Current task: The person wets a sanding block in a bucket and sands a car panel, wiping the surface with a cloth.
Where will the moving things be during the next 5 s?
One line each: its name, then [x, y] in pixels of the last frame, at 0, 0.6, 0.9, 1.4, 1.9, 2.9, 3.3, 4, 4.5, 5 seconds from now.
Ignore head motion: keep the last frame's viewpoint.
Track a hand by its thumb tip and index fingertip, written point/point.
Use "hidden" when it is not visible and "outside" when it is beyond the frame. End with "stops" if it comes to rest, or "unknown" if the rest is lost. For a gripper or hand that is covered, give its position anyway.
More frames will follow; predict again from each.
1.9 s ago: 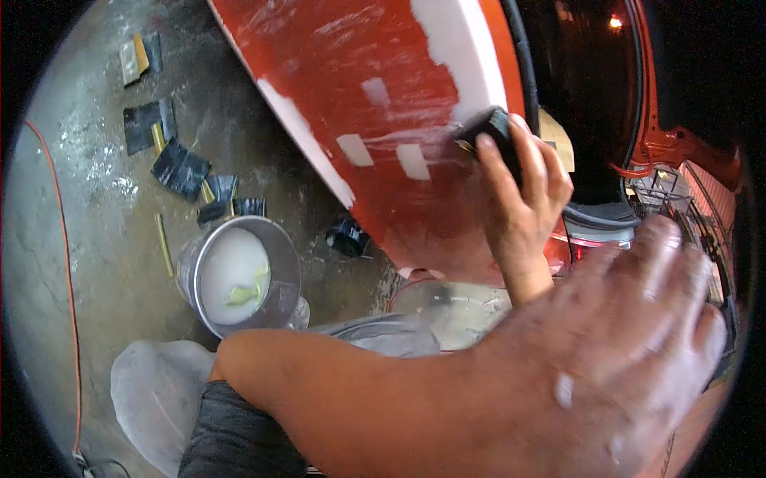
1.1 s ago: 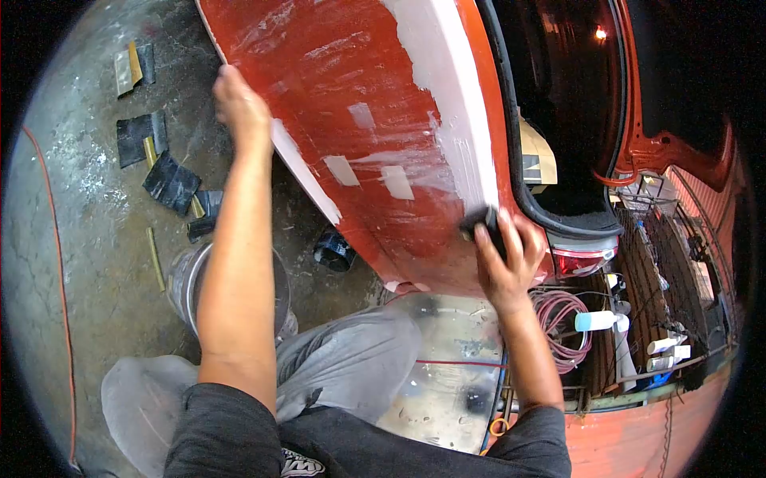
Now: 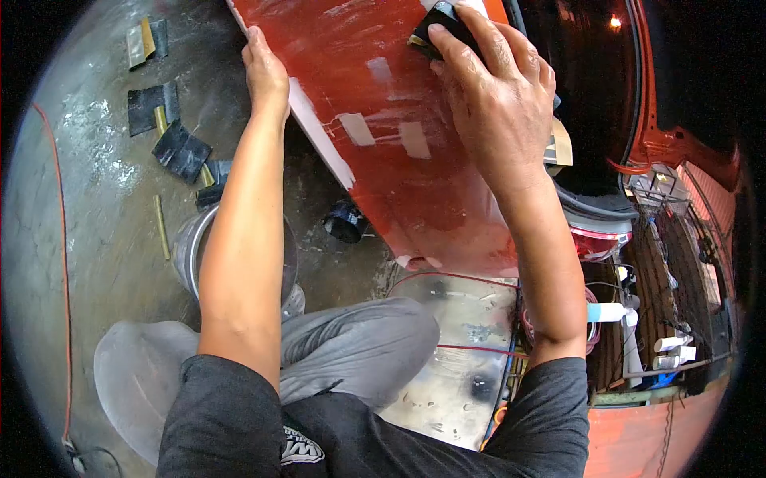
black sanding block: [445, 32] [460, 70] [467, 89] [476, 120] [467, 73] [494, 219] [485, 213] [460, 125] [496, 126] [479, 87]
right hand: [464, 89]/[447, 52] [278, 278]/[269, 261] [224, 273]/[225, 264] [493, 163]/[479, 113] [489, 118]/[459, 73] [505, 225]/[494, 199] [490, 222]/[489, 198] [445, 145]/[475, 114] [479, 150]/[510, 122] [481, 134]/[492, 95]

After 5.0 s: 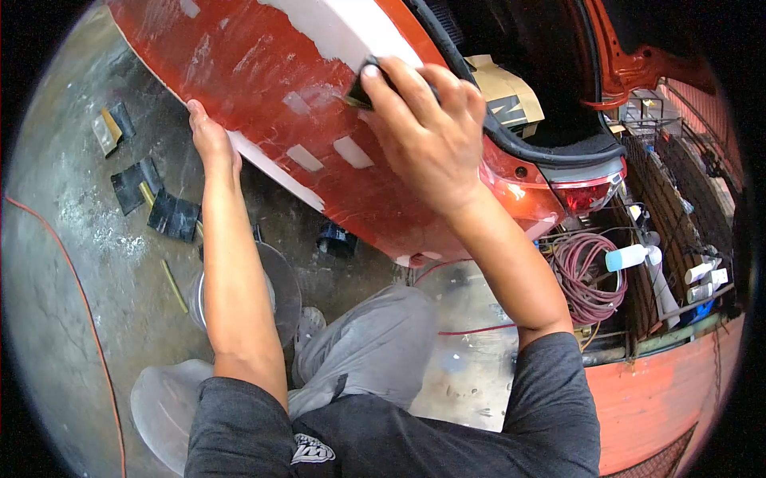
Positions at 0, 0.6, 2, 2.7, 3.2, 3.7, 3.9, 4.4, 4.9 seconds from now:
black sanding block: [376, 86] [435, 165] [419, 152] hidden hidden [294, 309] [288, 301] [233, 295] [244, 298]
left hand: [189, 101]/[204, 94] [190, 99]/[203, 95] [201, 64]/[164, 72] [441, 219]/[456, 176] [363, 237]/[360, 224] [223, 311]/[222, 308] [237, 285]/[240, 282] [84, 322]/[88, 301] [34, 266]/[31, 258]
right hand: [398, 128]/[388, 89] [456, 187]/[434, 158] [439, 169]/[416, 140] [311, 298]/[302, 284] [262, 287]/[246, 272] [303, 309]/[303, 302] [295, 303]/[297, 297] [235, 306]/[245, 296] [242, 308]/[258, 302]

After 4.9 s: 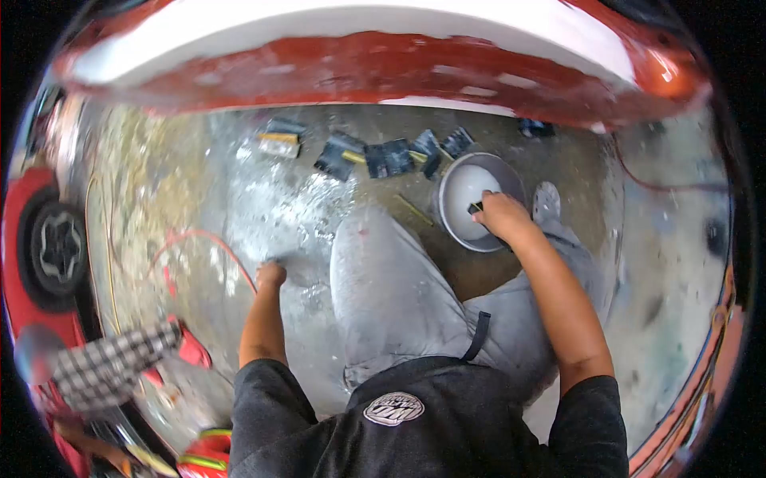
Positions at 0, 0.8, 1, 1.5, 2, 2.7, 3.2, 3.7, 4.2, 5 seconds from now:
black sanding block: [476, 208] [477, 181] [468, 178] [475, 180] [469, 180] [439, 212] [417, 179] [417, 201] [432, 203] [564, 99]
green cloth: hidden hidden hidden hidden [429, 213] [458, 192] [420, 169] [592, 20] [608, 37] [604, 38]
gray bucket: [481, 202] [484, 201] [471, 200] [436, 198] stops
left hand: [281, 265]/[274, 262] [458, 175]/[457, 159] [435, 187]/[428, 159] [428, 223]/[428, 189] [432, 211]/[423, 202] [439, 196]/[406, 162] [422, 171]/[402, 140] [572, 22]/[605, 11] [589, 62]/[620, 38] [587, 51]/[617, 36]
right hand: [477, 218]/[488, 207] [486, 189]/[486, 190] [472, 183]/[475, 186] [475, 189]/[477, 187] [468, 181]/[469, 183] [417, 166]/[407, 175] [424, 172]/[417, 167] [405, 199]/[405, 189] [420, 191]/[430, 187] [606, 111]/[588, 117]

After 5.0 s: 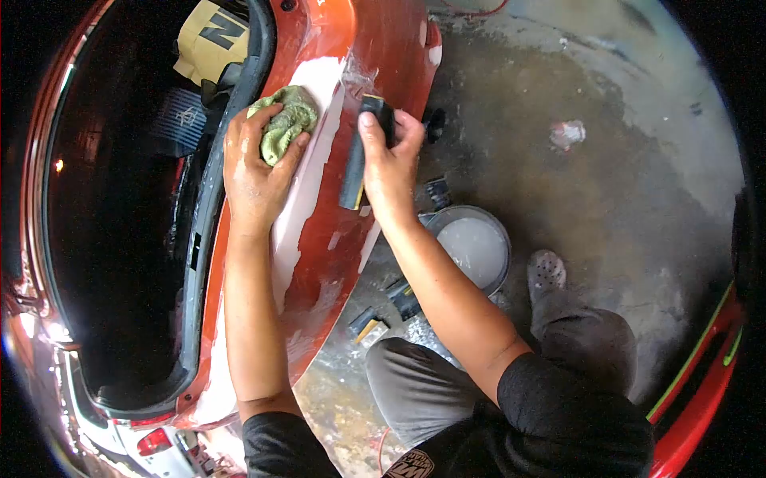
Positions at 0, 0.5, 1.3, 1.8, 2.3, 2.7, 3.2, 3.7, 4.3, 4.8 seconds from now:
black sanding block: [363, 153] [329, 150] [348, 99] [331, 137] [325, 186] [329, 154] [325, 203] [319, 213] [344, 87] [349, 75]
left hand: [305, 137]/[278, 107] [294, 132]/[276, 107] [298, 133]/[279, 107] [298, 130]/[279, 104] [299, 133]/[279, 106] [299, 132]/[280, 106] [299, 132]/[279, 106] [301, 134]/[280, 107] [298, 134]/[279, 108] [291, 128]/[278, 108]
right hand: [368, 115]/[390, 114] [324, 131]/[363, 107] [351, 78]/[363, 61] [331, 119]/[347, 94] [320, 156]/[337, 126] [329, 129]/[346, 103] [318, 170]/[336, 140] [315, 178]/[329, 149] [354, 63]/[365, 51] [356, 44]/[362, 35]

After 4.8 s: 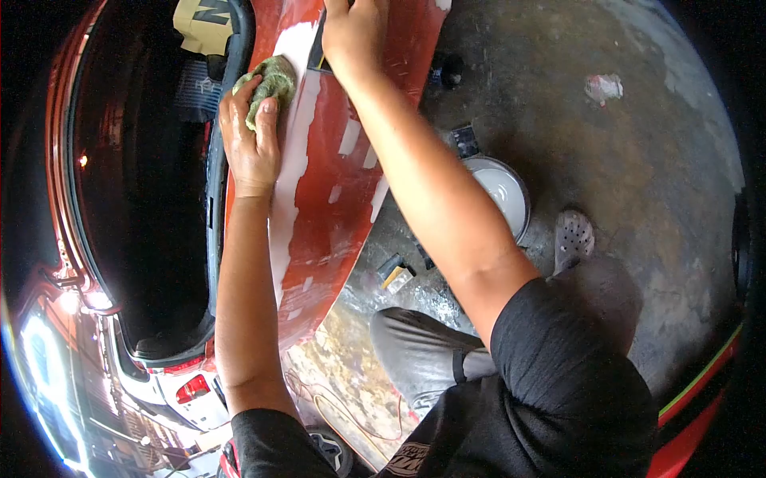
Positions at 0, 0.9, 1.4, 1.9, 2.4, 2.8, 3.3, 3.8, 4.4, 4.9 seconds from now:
black sanding block: [324, 36] [323, 55] [343, 38] [399, 129] [331, 111] [329, 73] [338, 73] [306, 185] [318, 131] [296, 201]
green cloth: [270, 88] [266, 96] [267, 94] [300, 31] [253, 171] [274, 83] [261, 92] [263, 90] [255, 111] [252, 116]
left hand: [268, 98]/[257, 80] [286, 104]/[256, 96] [293, 105]/[257, 85] [326, 44]/[275, 24] [288, 185]/[244, 162] [287, 94]/[274, 67] [275, 90]/[268, 75] [266, 88]/[258, 74] [274, 83]/[266, 73] [269, 90]/[264, 74]
right hand: [323, 5]/outside [324, 25]/[337, 10] outside [409, 96]/[412, 95] [322, 136]/[321, 93] [329, 95]/[323, 67] [324, 105]/[318, 81] [307, 201]/[297, 181] [303, 164]/[302, 135] [299, 209]/[290, 191]

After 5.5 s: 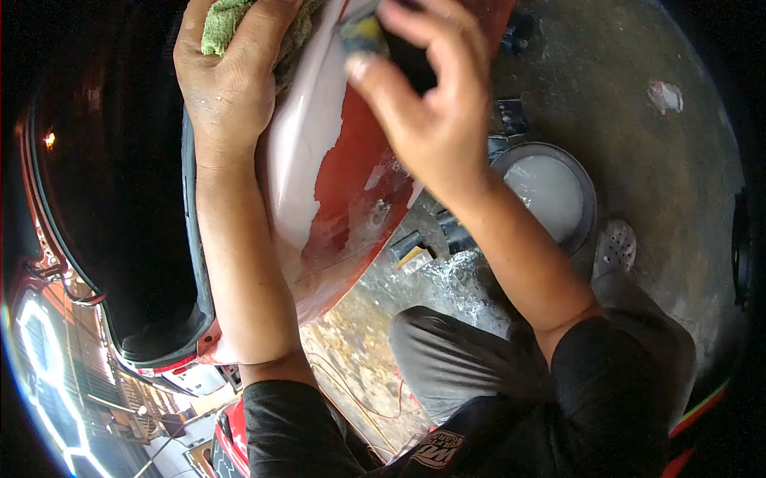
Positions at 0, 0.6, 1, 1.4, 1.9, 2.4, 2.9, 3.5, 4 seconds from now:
black sanding block: [389, 45] [332, 189] [354, 95] [416, 6] [388, 24] [350, 116] [356, 108] [367, 37] outside
green cloth: [249, 26] [254, 26] [251, 27] [258, 20] [268, 1] outside stops
right hand: [345, 105]/[359, 53] [352, 201]/[329, 180] [360, 146]/[347, 105] [386, 66]/[378, 23] [373, 69]/[385, 13] [334, 68]/[398, 26] [337, 50]/[396, 9] outside outside

